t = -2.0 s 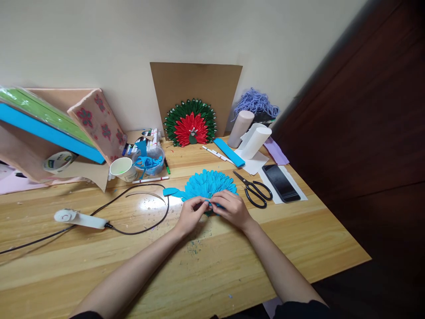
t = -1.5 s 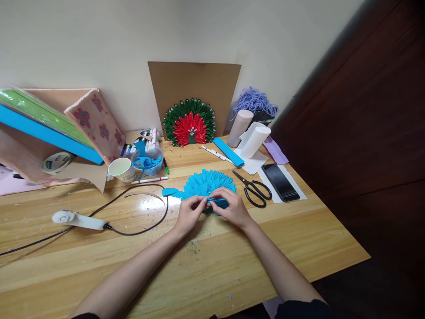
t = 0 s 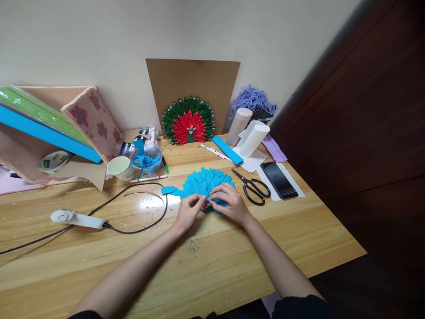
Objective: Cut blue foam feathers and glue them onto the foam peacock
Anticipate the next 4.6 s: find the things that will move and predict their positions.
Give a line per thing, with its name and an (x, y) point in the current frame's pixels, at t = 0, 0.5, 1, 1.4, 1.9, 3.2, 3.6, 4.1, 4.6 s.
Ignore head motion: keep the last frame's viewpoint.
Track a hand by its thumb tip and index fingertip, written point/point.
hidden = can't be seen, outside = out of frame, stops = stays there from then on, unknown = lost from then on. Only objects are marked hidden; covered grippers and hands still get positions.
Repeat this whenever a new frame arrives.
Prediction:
right hand: (212, 200)/(210, 201) (210, 199)/(212, 199) (211, 198)/(216, 194) (211, 197)/(210, 196) (212, 201)/(209, 201) (215, 194)/(214, 189) (210, 195)/(211, 194) (210, 196)/(210, 196) (207, 197)/(209, 199)

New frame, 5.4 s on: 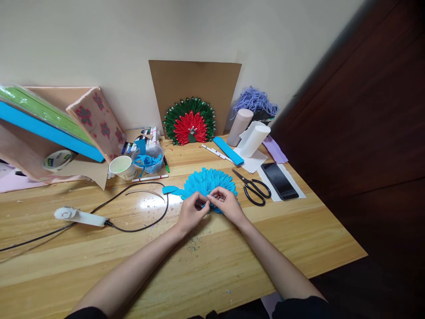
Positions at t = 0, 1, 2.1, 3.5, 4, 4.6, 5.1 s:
small blue foam feather: (207, 198) (206, 197) (135, 223) (53, 260) (52, 260) (57, 259) (52, 261)
white hot glue gun: (80, 216) (80, 216) (80, 216) (87, 239) (84, 238) (80, 238) (82, 235)
left hand: (210, 201)/(208, 204) (204, 195)/(204, 194) (127, 224)/(123, 219) (43, 261)/(37, 262) stops
right hand: (207, 197)/(210, 197) (208, 197)/(208, 196) (142, 215)/(144, 213) (88, 249)/(95, 250) (89, 248)/(97, 250) (83, 249)/(84, 246) (86, 245)/(87, 242)

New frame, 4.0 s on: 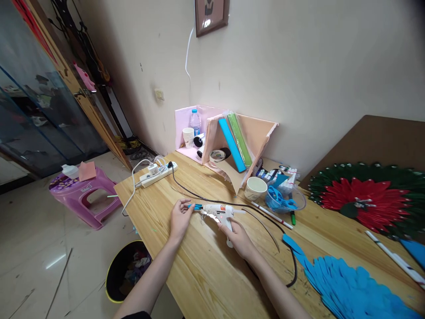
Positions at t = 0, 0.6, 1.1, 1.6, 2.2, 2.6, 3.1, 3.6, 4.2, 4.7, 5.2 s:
small blue foam feather: (196, 206) (197, 208) (195, 207) (211, 215) outside outside outside outside outside outside outside
white hot glue gun: (220, 213) (221, 211) (223, 210) (219, 193) (226, 195) stops
left hand: (195, 204)/(190, 201) (195, 204)/(190, 201) (195, 204)/(190, 201) (208, 212)/(207, 209) outside outside outside outside outside outside outside
right hand: (219, 222)/(219, 228) (220, 221)/(214, 217) (222, 220)/(216, 216) (216, 200)/(215, 197) outside outside outside outside outside outside outside

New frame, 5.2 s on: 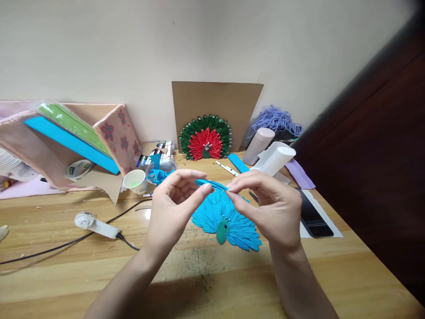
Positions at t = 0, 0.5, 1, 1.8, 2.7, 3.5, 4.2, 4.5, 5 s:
small blue foam feather: (212, 184) (209, 181) (206, 182) (211, 181) (205, 184) (205, 182) (97, 246) (56, 262) (57, 270)
left hand: (211, 188)/(206, 177) (208, 186)/(202, 174) (208, 183)/(203, 175) (209, 192)/(206, 172) (203, 182)/(199, 185) (203, 179)/(197, 183) (85, 255)/(86, 252) (41, 277)/(44, 269) (47, 279)/(56, 271)
right hand: (230, 193)/(231, 192) (227, 190)/(226, 189) (221, 191)/(221, 186) (220, 186)/(220, 184) (214, 185)/(215, 188) (215, 182)/(215, 188) unknown

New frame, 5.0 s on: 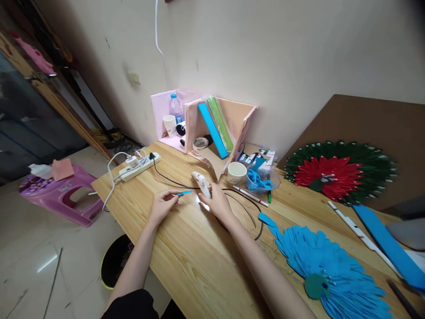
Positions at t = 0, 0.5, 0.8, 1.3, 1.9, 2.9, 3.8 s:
small blue foam feather: (184, 193) (183, 193) (184, 192) (186, 192) (187, 193) (185, 192) (186, 184)
white hot glue gun: (202, 184) (212, 193) (208, 199) (208, 199) (209, 198) (211, 197) (200, 183)
left hand: (181, 194)/(182, 193) (180, 196)/(183, 195) (183, 196)/(183, 194) (184, 197)/(185, 195) (185, 197)/(185, 195) (185, 198)/(185, 193) (182, 184)/(182, 184)
right hand: (204, 194)/(207, 187) (210, 204)/(206, 201) (206, 211)/(203, 212) (206, 211)/(205, 215) (207, 210)/(205, 215) (209, 209)/(206, 209) (211, 211)/(211, 196)

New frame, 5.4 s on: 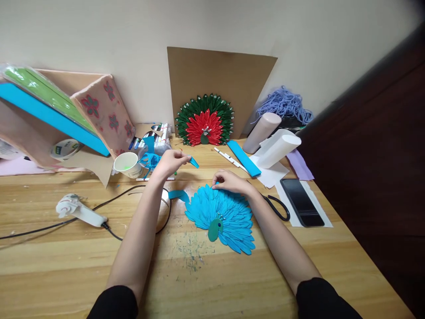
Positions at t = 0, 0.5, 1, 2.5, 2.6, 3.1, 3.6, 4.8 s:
small blue foam feather: (194, 163) (204, 164) (209, 172) stops
blue foam peacock: (220, 217) (217, 210) (215, 209) (215, 208) (214, 208) (217, 206) stops
left hand: (193, 158)/(191, 162) (202, 157)/(201, 163) (210, 166)/(208, 170) (212, 174)/(210, 175) (213, 174)/(210, 175) (213, 177)/(210, 178) (214, 173)/(209, 177) (215, 178)/(211, 180)

